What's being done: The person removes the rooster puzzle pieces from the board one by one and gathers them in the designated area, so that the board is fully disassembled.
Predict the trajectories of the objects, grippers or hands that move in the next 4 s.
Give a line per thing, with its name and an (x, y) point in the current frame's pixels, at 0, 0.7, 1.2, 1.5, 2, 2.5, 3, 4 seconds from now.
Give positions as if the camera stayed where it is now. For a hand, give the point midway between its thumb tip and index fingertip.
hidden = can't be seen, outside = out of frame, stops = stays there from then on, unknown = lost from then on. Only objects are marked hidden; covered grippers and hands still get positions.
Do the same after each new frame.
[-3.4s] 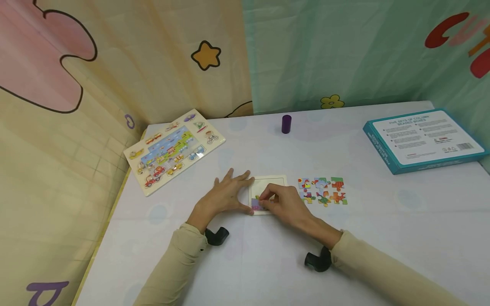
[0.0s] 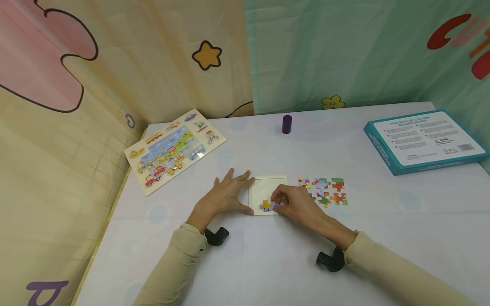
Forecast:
yellow and purple puzzle piece: (268, 206) (288, 205) (328, 212) (328, 213) (325, 215) (325, 216) hidden hidden
right hand: (272, 206) (294, 206) (333, 210) (336, 211) (331, 214) (331, 213) (292, 204) (286, 206)

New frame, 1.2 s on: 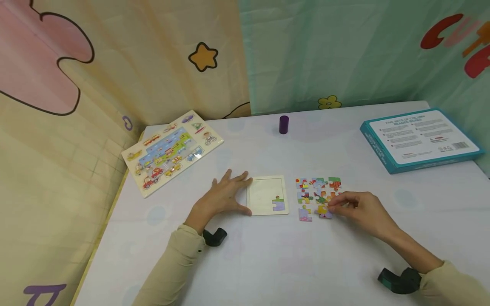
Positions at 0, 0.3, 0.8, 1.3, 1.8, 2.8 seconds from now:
right hand: (330, 209) (333, 210) (328, 213) (329, 212) (290, 204) (283, 206)

